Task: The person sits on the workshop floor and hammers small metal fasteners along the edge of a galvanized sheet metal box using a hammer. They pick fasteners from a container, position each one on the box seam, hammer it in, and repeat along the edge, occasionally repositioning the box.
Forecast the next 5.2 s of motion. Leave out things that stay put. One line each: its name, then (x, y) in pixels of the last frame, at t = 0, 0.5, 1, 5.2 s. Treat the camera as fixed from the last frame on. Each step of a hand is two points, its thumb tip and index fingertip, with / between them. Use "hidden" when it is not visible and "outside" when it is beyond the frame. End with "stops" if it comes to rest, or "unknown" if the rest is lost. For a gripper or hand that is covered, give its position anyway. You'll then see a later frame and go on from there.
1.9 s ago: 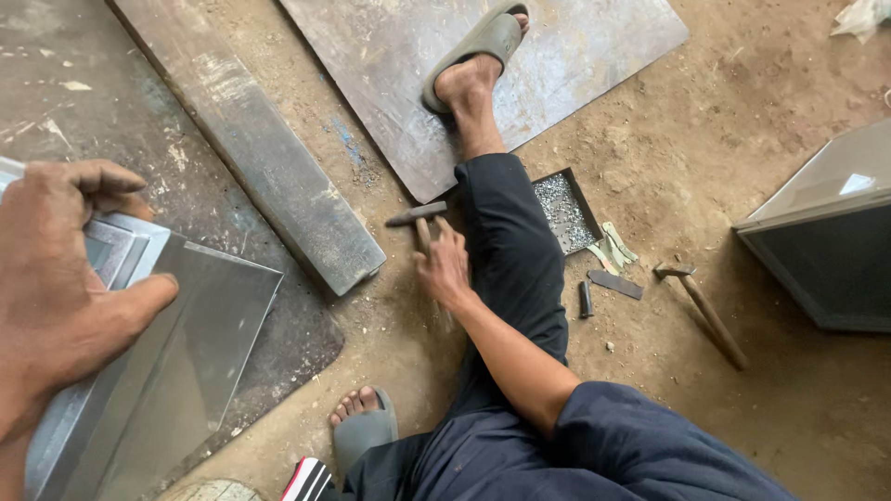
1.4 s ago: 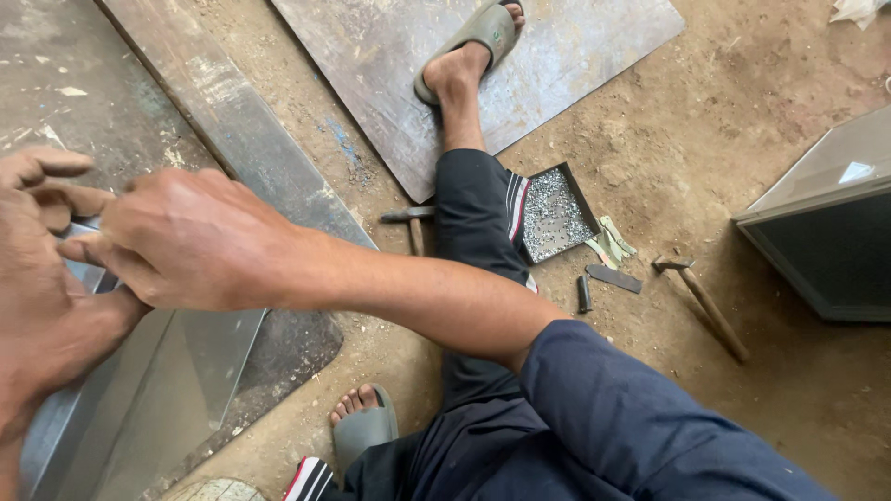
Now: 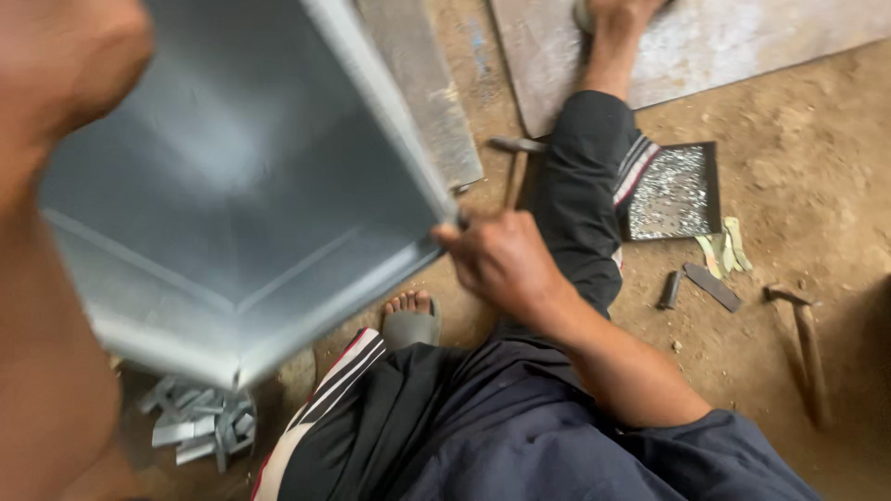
galvanized sheet metal box: (237, 188) (294, 103) (303, 140) (262, 167)
left hand: (141, 53)/outside (361, 55)/(383, 42) (529, 74)/(490, 58) (473, 171)/(492, 114)
right hand: (441, 236)/(443, 242) (471, 145)/(479, 159) (483, 159)/(479, 154) (497, 182)/(501, 159)

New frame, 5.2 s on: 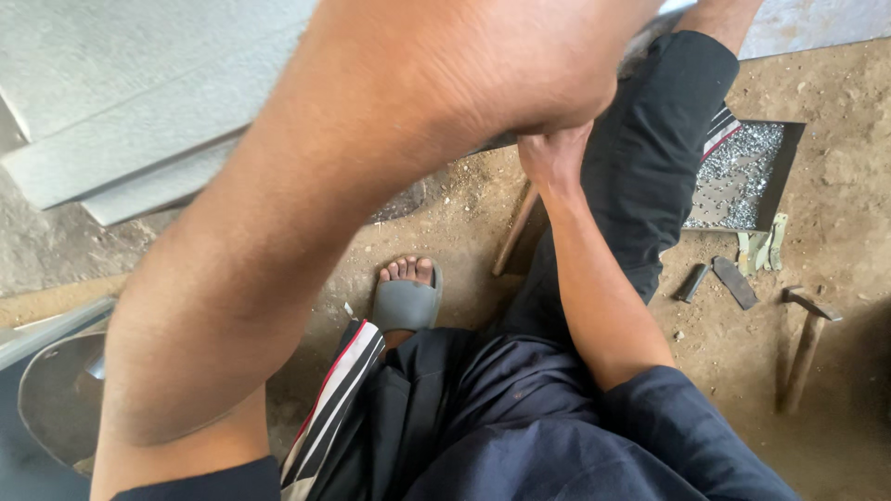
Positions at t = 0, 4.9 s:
wooden-handled cross-peen hammer: (528, 206) (552, 183)
right hand: (526, 114)/(535, 84) (554, 180)/(555, 209)

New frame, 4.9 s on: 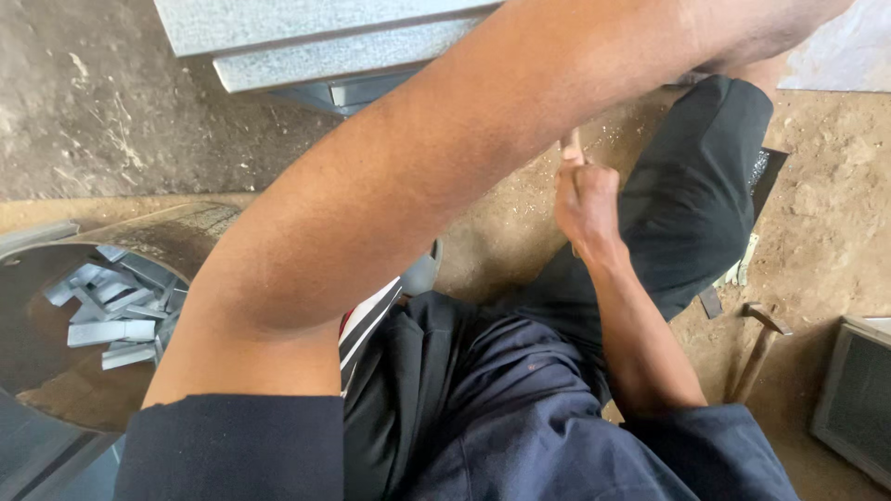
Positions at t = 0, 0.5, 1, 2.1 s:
wooden-handled cross-peen hammer: (574, 164) (516, 209) (580, 238) (580, 238)
right hand: (569, 166)/(563, 196) (530, 216)/(516, 253) (626, 65)/(643, 28) (594, 59)/(625, 7)

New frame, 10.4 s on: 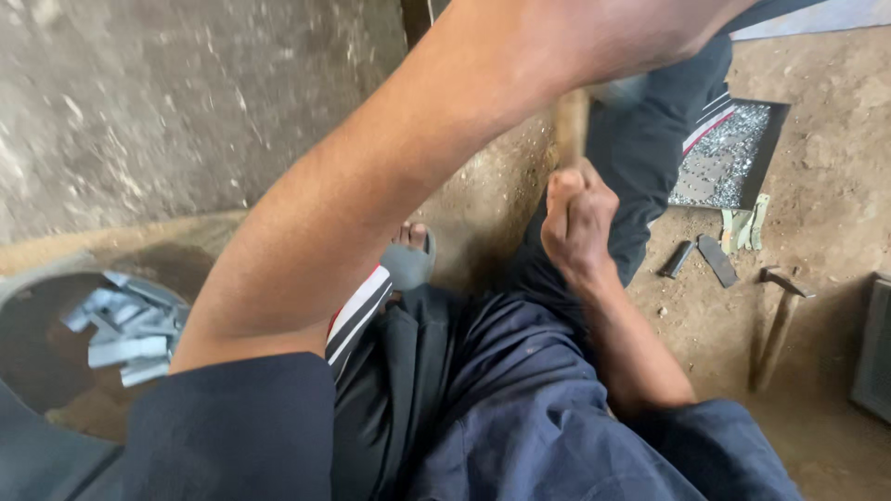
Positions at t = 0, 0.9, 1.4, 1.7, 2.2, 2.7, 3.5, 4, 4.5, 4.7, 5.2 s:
wooden-handled cross-peen hammer: (572, 150) (515, 189) (503, 206) stops
galvanized sheet metal box: hidden outside outside outside outside outside outside (240, 67) stops
right hand: (559, 160)/(554, 187) (501, 195)/(523, 185) (533, 92)/(557, 54) (545, 47)/outside (491, 87)/(478, 72) (529, 163)/(521, 172) (504, 140)/(493, 147) (498, 136)/(491, 149) (630, 176)/(614, 177) (729, 198)/(716, 201) (549, 153)/(542, 160)

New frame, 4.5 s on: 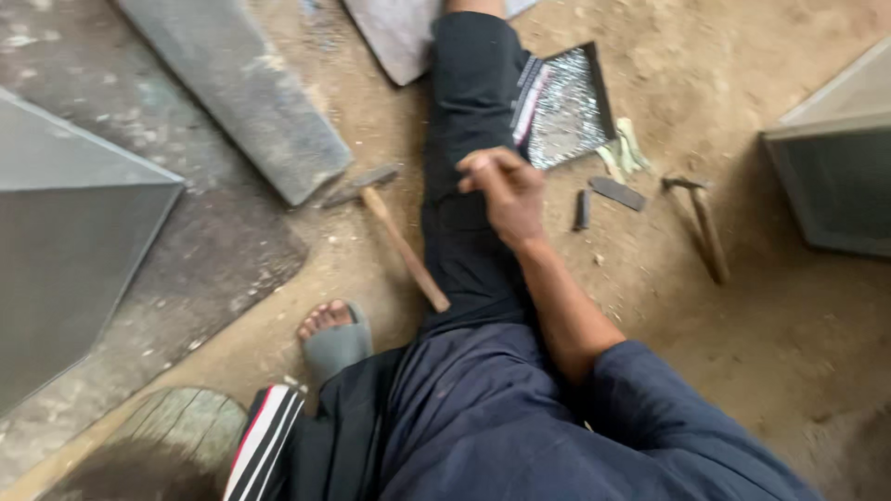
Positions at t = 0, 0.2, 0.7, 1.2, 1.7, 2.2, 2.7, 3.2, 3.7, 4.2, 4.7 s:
galvanized sheet metal box: (56, 244) (56, 244) (56, 244) (56, 244) (56, 244) (56, 244) (56, 244) outside outside outside outside
small L-shaped metal corner piece: hidden hidden hidden hidden outside (179, 319) (273, 240) (332, 242) (274, 232) (66, 80) (12, 141)
right hand: (484, 165)/(473, 171) (583, 138)/(577, 145) (414, 177)/(412, 185) (419, 177)/(416, 184) (408, 182)/(406, 188) (279, 271)/(261, 274) (291, 241)/(281, 226) (347, 249)/(341, 229) (291, 234)/(288, 216) (106, 84)/(102, 56) (24, 151)/(46, 111)

